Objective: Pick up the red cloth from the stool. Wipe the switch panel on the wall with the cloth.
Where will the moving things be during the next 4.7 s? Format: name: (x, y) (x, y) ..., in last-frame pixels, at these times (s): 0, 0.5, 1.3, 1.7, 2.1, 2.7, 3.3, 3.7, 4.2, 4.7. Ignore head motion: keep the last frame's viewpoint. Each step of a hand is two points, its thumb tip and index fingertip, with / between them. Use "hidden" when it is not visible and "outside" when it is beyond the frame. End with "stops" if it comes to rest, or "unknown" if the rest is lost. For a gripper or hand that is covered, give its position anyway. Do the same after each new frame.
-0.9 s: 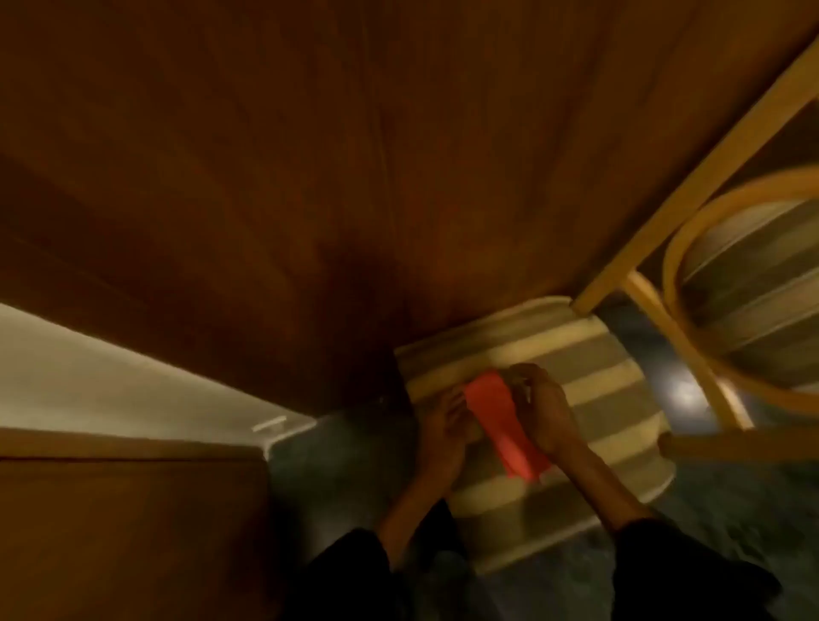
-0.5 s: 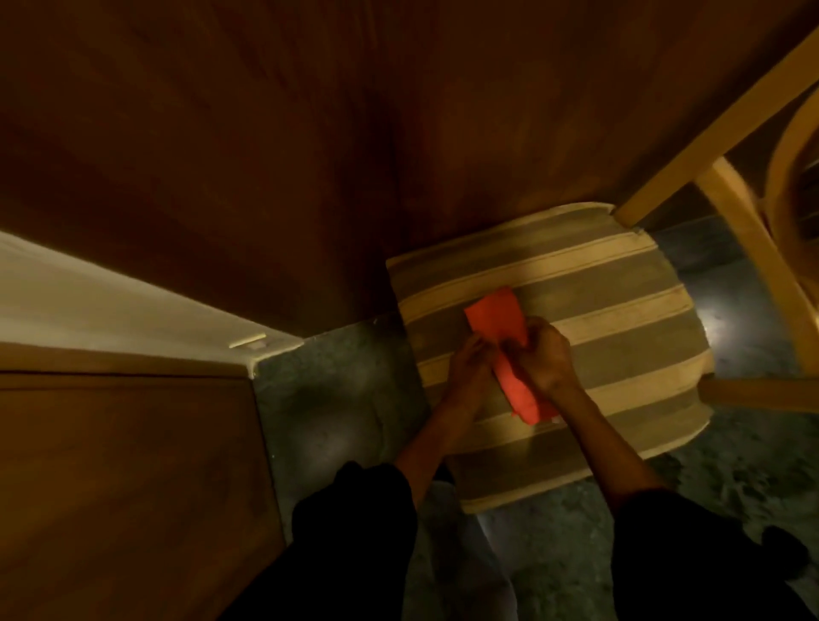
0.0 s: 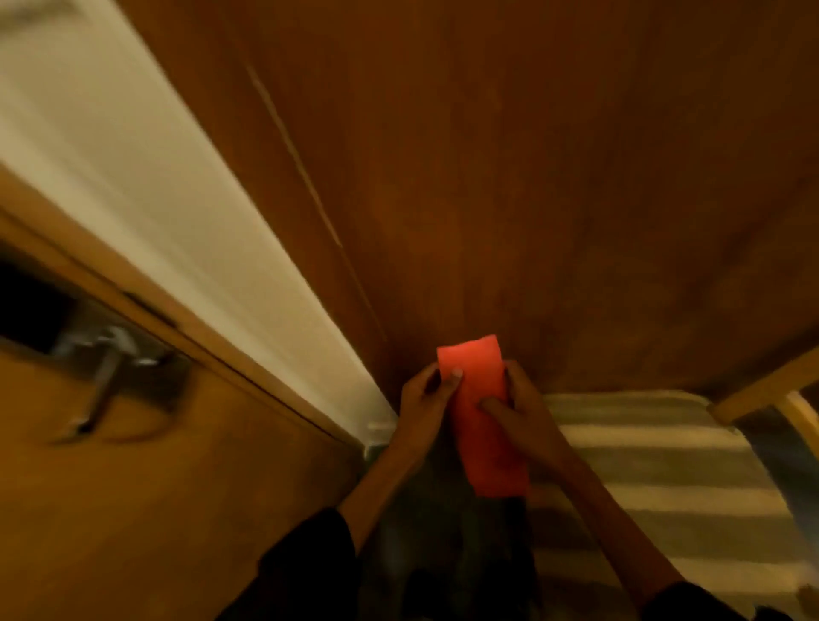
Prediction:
red folded cloth: (482, 416) outside outside outside outside outside outside outside outside outside
left hand: (459, 373)/(464, 367) outside unknown
right hand: (483, 403)/(485, 377) outside outside outside outside outside outside outside outside outside

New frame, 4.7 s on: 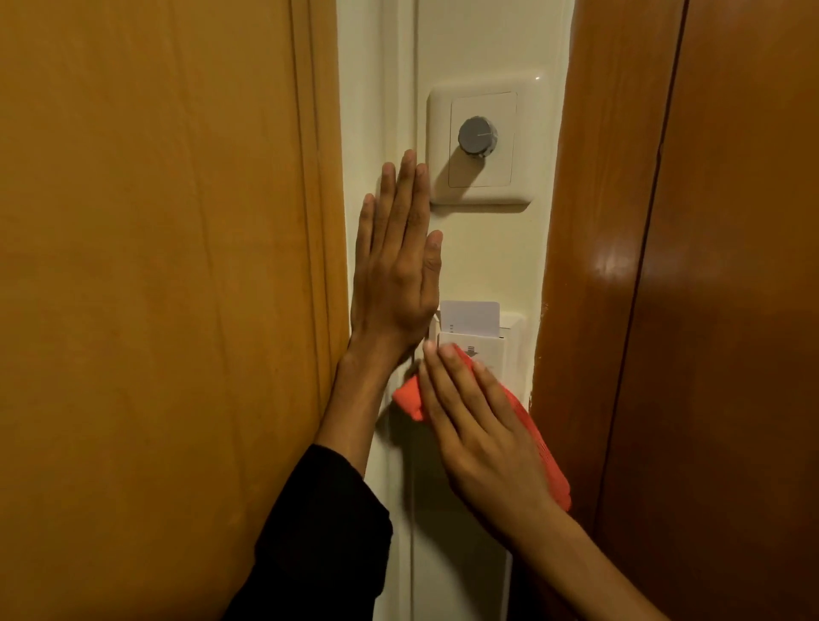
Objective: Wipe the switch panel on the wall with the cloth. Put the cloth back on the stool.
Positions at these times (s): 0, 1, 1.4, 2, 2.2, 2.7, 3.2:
red folded cloth: (473, 410) (509, 422) (583, 531) outside outside outside outside
left hand: (429, 225)/(412, 167) (428, 227)/(412, 167) (446, 348)/(413, 290) outside outside outside outside
right hand: (463, 407)/(435, 356) (475, 425)/(446, 367) (592, 492)/(592, 407) outside outside outside outside

